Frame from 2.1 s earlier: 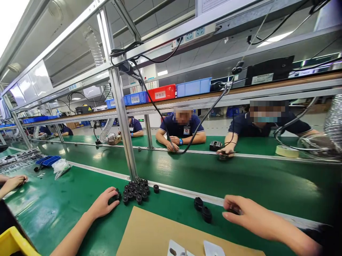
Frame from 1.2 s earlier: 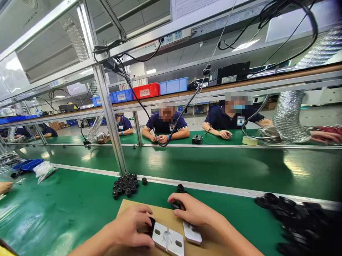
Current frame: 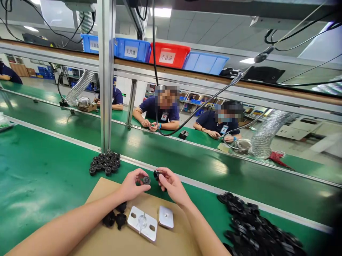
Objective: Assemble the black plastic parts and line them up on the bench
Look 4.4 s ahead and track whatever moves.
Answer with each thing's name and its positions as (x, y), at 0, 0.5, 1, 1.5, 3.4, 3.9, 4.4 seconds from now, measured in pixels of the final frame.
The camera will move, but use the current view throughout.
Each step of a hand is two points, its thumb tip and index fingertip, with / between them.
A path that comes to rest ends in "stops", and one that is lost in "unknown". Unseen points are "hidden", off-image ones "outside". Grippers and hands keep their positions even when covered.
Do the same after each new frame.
black round plastic cap: (146, 181) (146, 180) (145, 180) (144, 180) hidden hidden (139, 178)
black cone-shaped plastic housing: (157, 174) (153, 180) (152, 180) (152, 180) hidden hidden hidden
right hand: (159, 174)/(155, 171) (153, 183)/(150, 177) stops

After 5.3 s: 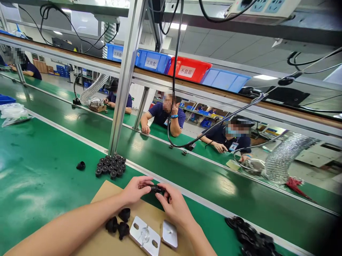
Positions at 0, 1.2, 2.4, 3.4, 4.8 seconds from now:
black cone-shaped plastic housing: (125, 214) (139, 204) (160, 188) (158, 188) (156, 190)
left hand: (151, 190)/(153, 178) (127, 171)/(125, 164) (154, 196)/(153, 187) (153, 193)/(156, 183) (155, 195)/(156, 185)
right hand: (158, 193)/(156, 187) (143, 199)/(141, 194) (161, 186)/(158, 182) (158, 191)/(153, 185) (158, 195)/(153, 190)

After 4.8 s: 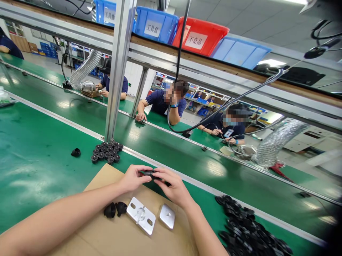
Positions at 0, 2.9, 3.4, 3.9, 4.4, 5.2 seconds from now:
right hand: (156, 179)/(151, 175) (150, 176)/(150, 173) (154, 179)/(154, 174) stops

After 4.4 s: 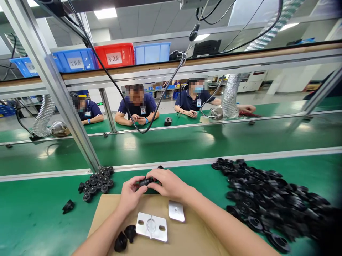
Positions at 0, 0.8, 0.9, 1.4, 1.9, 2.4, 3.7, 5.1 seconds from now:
black cone-shaped plastic housing: (130, 233) (130, 233) (130, 233) (130, 233) (130, 233) (130, 233) (132, 208) (146, 177)
black round plastic cap: (144, 183) (143, 181) (143, 181) (142, 181) (142, 180) (141, 180) (153, 181) hidden
black round plastic cap: hidden hidden hidden hidden hidden hidden (124, 178) (136, 180)
left hand: (148, 185)/(146, 177) (146, 185)/(144, 177) (145, 184)/(144, 177) (145, 184)/(141, 174) (145, 185)/(142, 174) (145, 184)/(140, 171) (125, 181)/(125, 176) (141, 183)/(139, 174)
right hand: (150, 185)/(147, 181) (151, 185)/(146, 183) (150, 184)/(145, 184) (150, 182)/(143, 178) (149, 185)/(146, 176) (152, 183)/(144, 176) (134, 204)/(134, 206) (148, 173)/(145, 171)

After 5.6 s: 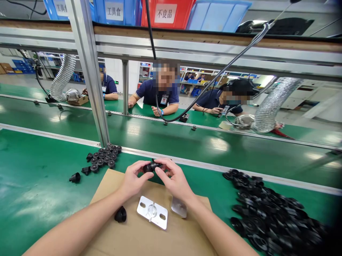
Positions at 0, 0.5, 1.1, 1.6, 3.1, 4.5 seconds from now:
black cone-shaped plastic housing: (157, 166) (156, 166) (157, 170) (159, 176) (157, 172) hidden
black cone-shaped plastic housing: (121, 214) (121, 214) (121, 214) (121, 214) (121, 214) (159, 162)
black round plastic cap: (149, 168) (149, 167) (150, 170) (151, 174) (153, 175) hidden
left hand: (153, 173)/(153, 163) (152, 173)/(153, 162) (153, 175)/(154, 164) (154, 179)/(156, 167) (136, 158)/(137, 149) (152, 172)/(149, 165)
right hand: (157, 168)/(154, 162) (156, 171)/(153, 165) (157, 174)/(153, 169) (157, 172)/(162, 180) (158, 176)/(155, 170) (161, 160)/(158, 161)

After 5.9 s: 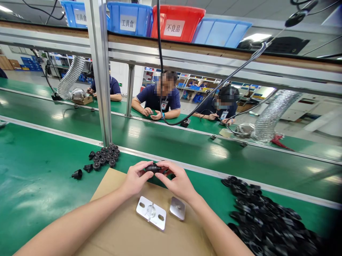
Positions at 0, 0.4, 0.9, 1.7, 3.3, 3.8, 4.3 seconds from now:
black round plastic cap: hidden hidden hidden hidden (87, 153) (111, 164) (144, 179)
left hand: (153, 172)/(154, 163) (153, 175)/(156, 167) (154, 177)/(157, 168) (153, 175)/(154, 159) (93, 150)/(96, 146) unknown
right hand: (157, 173)/(156, 166) (159, 177)/(155, 170) (160, 176)/(155, 171) (161, 174)/(158, 169) (142, 185)/(141, 180) unknown

